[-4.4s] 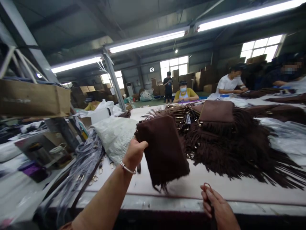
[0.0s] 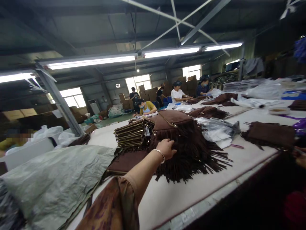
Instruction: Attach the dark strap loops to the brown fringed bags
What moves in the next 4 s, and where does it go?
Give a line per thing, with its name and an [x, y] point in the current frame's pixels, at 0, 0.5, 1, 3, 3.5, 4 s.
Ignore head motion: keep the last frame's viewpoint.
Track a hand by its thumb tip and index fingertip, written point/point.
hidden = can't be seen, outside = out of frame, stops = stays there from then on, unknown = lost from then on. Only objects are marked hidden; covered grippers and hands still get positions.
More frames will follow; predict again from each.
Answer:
brown fringed bag: [127, 162] [127, 162] [127, 162] [136, 162] [122, 163] outside
dark strap loop with clasp: [89, 203] [89, 203] outside hidden hidden hidden
left hand: [179, 150]/[178, 142] [106, 223]/[103, 208] outside [113, 164]/[115, 165] [95, 167]/[96, 165] outside

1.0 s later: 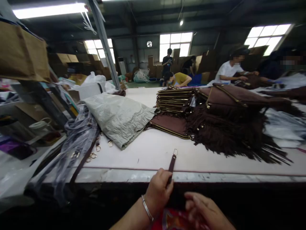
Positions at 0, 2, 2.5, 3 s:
brown fringed bag: [171, 124] [172, 124] [168, 119] [173, 195]
left hand: [171, 181]/[173, 178] [159, 118]/[159, 119] [161, 113]/[160, 111] [183, 172]/[179, 176]

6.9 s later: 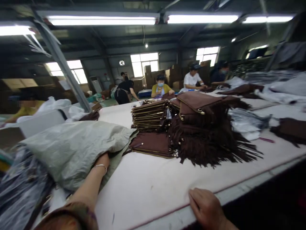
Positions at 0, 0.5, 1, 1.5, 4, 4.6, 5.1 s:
brown fringed bag: [152, 143] [152, 143] [152, 143] [152, 143] [148, 189] [151, 194] outside
dark strap loop with clasp: hidden [166, 196] outside outside hidden hidden outside
grey-green woven sack: [76, 150] [81, 161] stops
left hand: [111, 155]/[111, 150] [164, 221]/[168, 223] outside outside [126, 160]/[122, 165] [127, 155]/[126, 158] [207, 203]/[207, 194]
right hand: [192, 198]/[190, 199] [192, 197]/[195, 206] outside/[229, 225] outside unknown

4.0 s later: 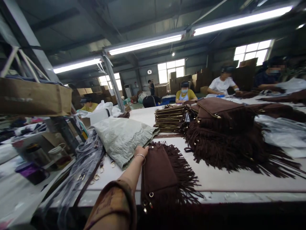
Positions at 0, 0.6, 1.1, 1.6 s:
brown fringed bag: [162, 171] [164, 174] [195, 192] outside
dark strap loop with clasp: hidden hidden outside [269, 220]
left hand: [148, 146]/[144, 149] [149, 141]/[148, 144] [194, 163]/[196, 160] [246, 219]/[253, 215]

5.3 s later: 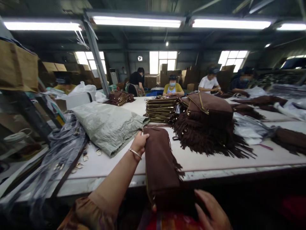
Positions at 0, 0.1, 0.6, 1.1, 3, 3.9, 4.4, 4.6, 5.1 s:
brown fringed bag: [161, 163] [164, 160] [171, 186] outside hidden hidden [135, 176] [138, 181] [152, 191]
bunch of dark strap loops: hidden hidden hidden hidden hidden [140, 142] [155, 148] stops
dark strap loop with clasp: hidden hidden hidden hidden hidden hidden hidden [175, 151] [190, 161]
dark strap loop with clasp: hidden hidden hidden hidden hidden hidden hidden [172, 154] [181, 163]
grey-green woven sack: [109, 127] [109, 127] [109, 127] [109, 127] [103, 122] stops
left hand: [151, 134]/[149, 129] [151, 133]/[150, 129] [173, 167]/[175, 158] [192, 203]/[195, 183] unknown

